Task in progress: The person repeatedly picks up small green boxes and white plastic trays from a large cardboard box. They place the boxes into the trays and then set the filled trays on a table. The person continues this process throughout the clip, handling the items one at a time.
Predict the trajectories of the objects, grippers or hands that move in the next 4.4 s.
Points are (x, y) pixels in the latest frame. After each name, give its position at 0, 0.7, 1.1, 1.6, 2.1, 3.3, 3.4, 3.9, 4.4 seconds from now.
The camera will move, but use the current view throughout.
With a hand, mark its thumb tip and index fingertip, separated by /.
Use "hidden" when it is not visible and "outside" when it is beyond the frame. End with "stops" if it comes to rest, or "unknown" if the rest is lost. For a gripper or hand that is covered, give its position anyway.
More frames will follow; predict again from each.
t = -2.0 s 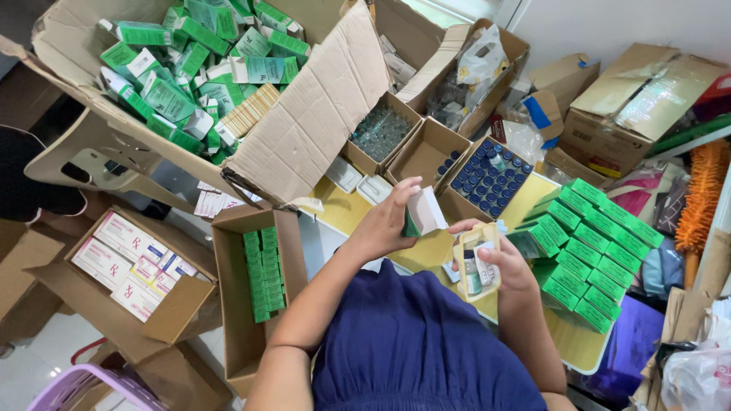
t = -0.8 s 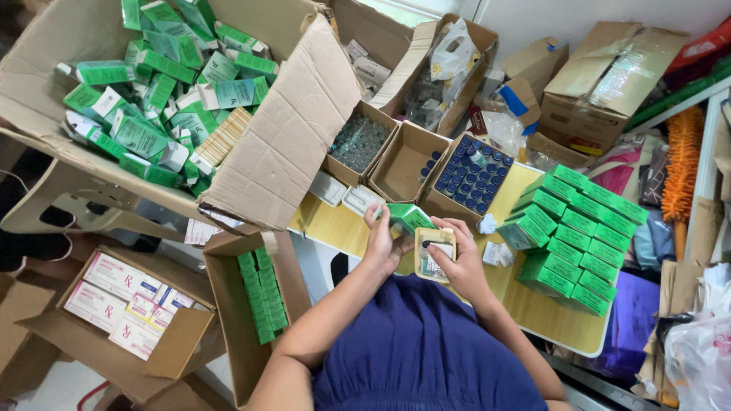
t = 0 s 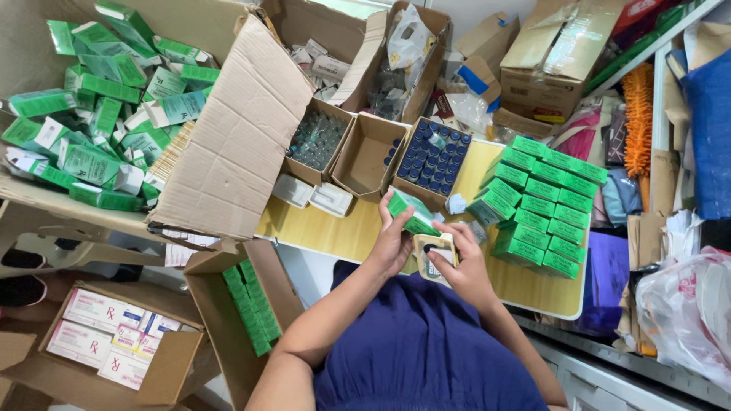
small green medicine box: (412, 213) (417, 194) (408, 197) (398, 198) (394, 189) (411, 226) (411, 226) (399, 214) (401, 252)
beige plastic tray with vials and leaflet: (435, 257) (434, 255) (419, 252) (403, 248) (403, 253) (464, 231) (463, 232) (446, 240) (442, 256)
left hand: (407, 209)/(394, 190) (404, 211)/(398, 172) (409, 227)/(394, 173) (398, 212)/(389, 177) (383, 202)/(381, 170) (395, 241)/(427, 232) (394, 243)/(425, 240) (382, 233)/(413, 242) (406, 260)/(420, 226)
right hand: (431, 255)/(434, 226) (426, 257)/(438, 227) (409, 256)/(420, 228) (395, 255)/(408, 221) (399, 254)/(417, 222) (474, 229)/(486, 228) (472, 229)/(485, 229) (451, 235)/(462, 223) (445, 253)/(454, 236)

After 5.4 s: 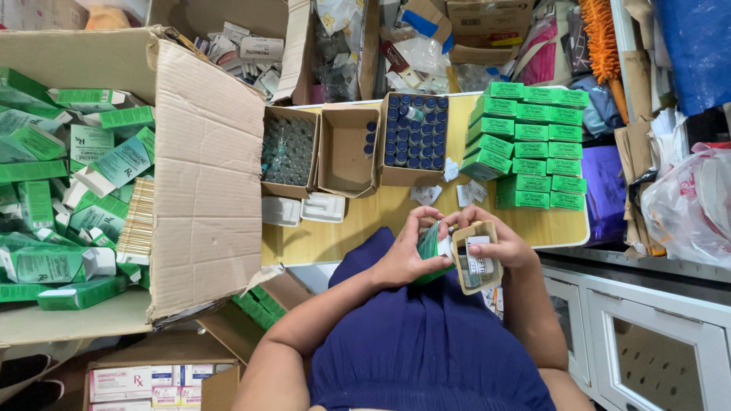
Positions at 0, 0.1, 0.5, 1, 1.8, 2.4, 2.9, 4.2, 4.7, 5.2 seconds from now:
small green medicine box: (433, 251) (432, 252) (425, 253) (393, 198) (425, 212) (416, 236) (402, 236) (411, 199) (420, 207) (421, 214)
beige plastic tray with vials and leaflet: (476, 257) (475, 258) (471, 259) (461, 251) (482, 248) (467, 270) (454, 268) (470, 224) (473, 211) (483, 200)
left hand: (449, 264)/(436, 211) (446, 263)/(434, 212) (435, 244)/(436, 220) (361, 174)/(376, 176) (404, 246)/(419, 193) (405, 264)/(427, 210) (390, 257)/(400, 217) (413, 223)/(393, 177) (415, 232)/(438, 225) (416, 234)/(448, 232)
right hand: (472, 250)/(465, 231) (469, 249)/(457, 233) (469, 247)/(459, 231) (459, 242)/(455, 230) (483, 244)/(473, 216) (459, 267)/(441, 235) (445, 264)/(430, 238) (473, 212)/(472, 193) (477, 199)/(475, 179) (494, 186)/(480, 173)

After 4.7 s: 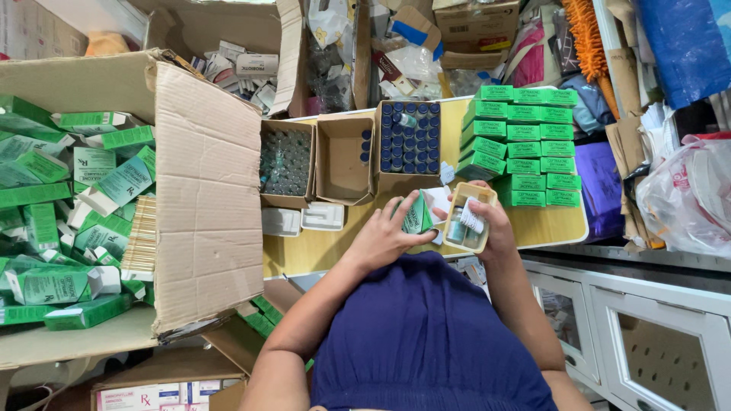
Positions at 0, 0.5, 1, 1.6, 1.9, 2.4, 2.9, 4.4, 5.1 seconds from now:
small green medicine box: (417, 215) (418, 221) (422, 227) (422, 218) (429, 218) (437, 236) (438, 229) (491, 187) (465, 180)
beige plastic tray with vials and leaflet: (469, 217) (479, 205) (465, 208) hidden hidden hidden hidden hidden hidden
left hand: (414, 239)/(436, 232) (415, 242)/(446, 239) (418, 255)/(450, 250) (425, 247)/(447, 237) (433, 249)/(432, 200) (443, 265)/(434, 205) (447, 256)/(423, 194) (461, 246)/(463, 209) (390, 235)/(378, 212)
right hand: (473, 205)/(470, 186) (489, 192)/(475, 179) (470, 198)/(484, 188) (438, 218)/(434, 212) (470, 224)/(479, 198) (452, 237)/(446, 221) (448, 232)/(443, 211) (500, 199)/(498, 186) (426, 212)/(417, 201)

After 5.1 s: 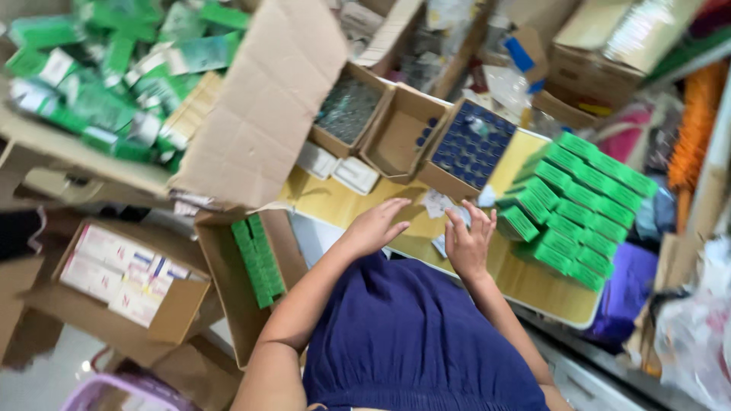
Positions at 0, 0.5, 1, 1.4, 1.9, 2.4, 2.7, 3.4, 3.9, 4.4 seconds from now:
small green medicine box: hidden hidden (191, 21) (233, 15) outside (114, 49) (282, 174) (406, 248) (412, 236) (440, 232)
left hand: (407, 225)/(407, 200) (209, 129)/(204, 102) (198, 60)/(190, 53) (285, 45)/(269, 16) (268, 31)/outside (201, 109)/(198, 27) (266, 184)/(334, 136) (397, 193)/(432, 217) (404, 187)/(439, 218) (428, 208)/(447, 212)
right hand: (448, 224)/(447, 210) (277, 140)/(264, 122) (183, 125)/(185, 106) (185, 132)/(189, 115) (185, 137)/(186, 119) (273, 101)/(291, 53) (352, 186)/(364, 148) (432, 238)/(423, 236) (437, 251)/(441, 243) (430, 245)/(436, 238)

